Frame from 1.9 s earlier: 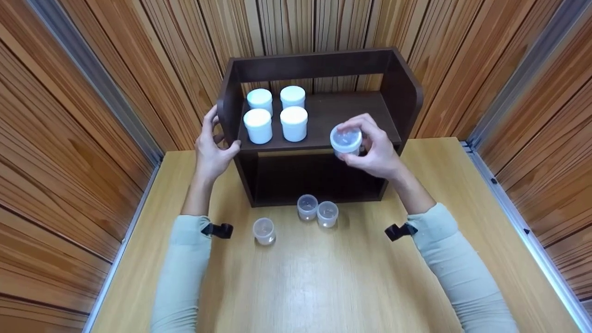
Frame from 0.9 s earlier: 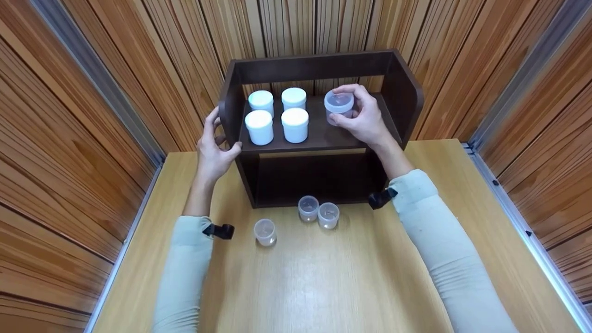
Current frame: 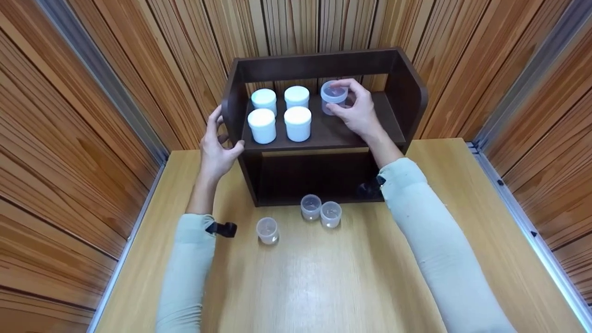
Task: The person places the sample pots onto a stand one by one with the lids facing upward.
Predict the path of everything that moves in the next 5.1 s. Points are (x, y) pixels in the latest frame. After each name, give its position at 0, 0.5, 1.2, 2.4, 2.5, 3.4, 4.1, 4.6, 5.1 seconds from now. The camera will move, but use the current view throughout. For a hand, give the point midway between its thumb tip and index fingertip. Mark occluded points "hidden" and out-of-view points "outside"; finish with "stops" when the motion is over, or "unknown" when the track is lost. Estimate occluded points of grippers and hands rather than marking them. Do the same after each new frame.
right hand: (334, 96) (331, 98) (333, 98) (331, 97) (331, 97) (342, 97) (346, 111) (349, 128) (357, 147)

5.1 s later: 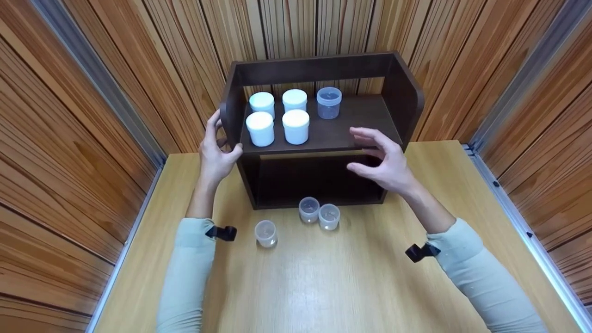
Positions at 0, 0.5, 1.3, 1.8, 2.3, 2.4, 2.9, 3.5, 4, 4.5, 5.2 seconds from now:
translucent plastic sample pot: (328, 217) (328, 217) (328, 217) (328, 217) (328, 217) (328, 217) (329, 217) (329, 217) (330, 216) (332, 213) (335, 207)
right hand: (355, 149) (359, 173) (346, 201) (340, 212) (335, 217) (335, 217) (333, 220) (333, 220) (333, 218) (335, 216) (338, 210)

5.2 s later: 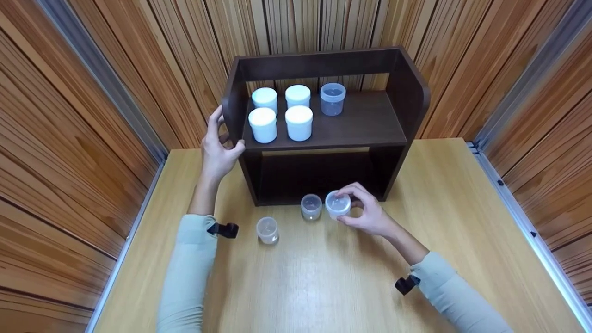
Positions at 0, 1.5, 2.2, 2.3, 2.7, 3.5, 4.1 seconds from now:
translucent plastic sample pot: (338, 204) (345, 139) (341, 113) (340, 112) (338, 115) (335, 120) (337, 120)
right hand: (340, 208) (349, 142) (344, 113) (343, 112) (341, 114) (339, 118) (340, 119)

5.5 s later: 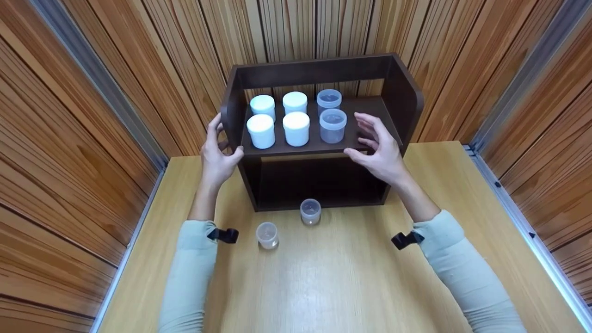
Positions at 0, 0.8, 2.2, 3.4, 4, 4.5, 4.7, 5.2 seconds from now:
right hand: (355, 133) (355, 163) (330, 202) (315, 211) (313, 214) (313, 215) (314, 213) (316, 209)

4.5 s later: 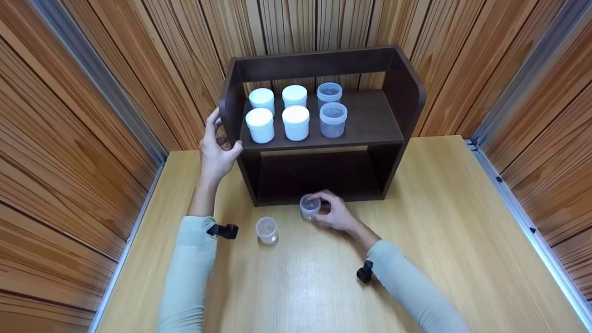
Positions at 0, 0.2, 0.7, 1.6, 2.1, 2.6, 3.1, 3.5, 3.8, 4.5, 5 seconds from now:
translucent plastic sample pot: (310, 206) (311, 204) (314, 201) (322, 193) (330, 188) (341, 182) (358, 166) (367, 148) (372, 132) (372, 101) (369, 93)
right hand: (313, 210) (314, 208) (316, 204) (324, 196) (334, 192) (345, 187) (362, 170) (372, 152) (377, 135) (375, 102) (373, 92)

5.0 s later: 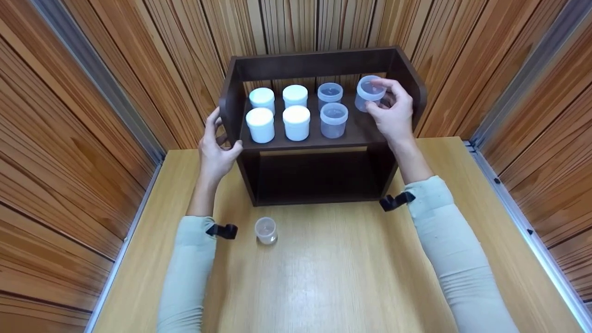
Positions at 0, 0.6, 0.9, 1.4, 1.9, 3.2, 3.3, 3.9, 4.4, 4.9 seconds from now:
right hand: (374, 93) (370, 94) (369, 95) (368, 96) (367, 96) (376, 107) (377, 109) (378, 125) (374, 148) (362, 171)

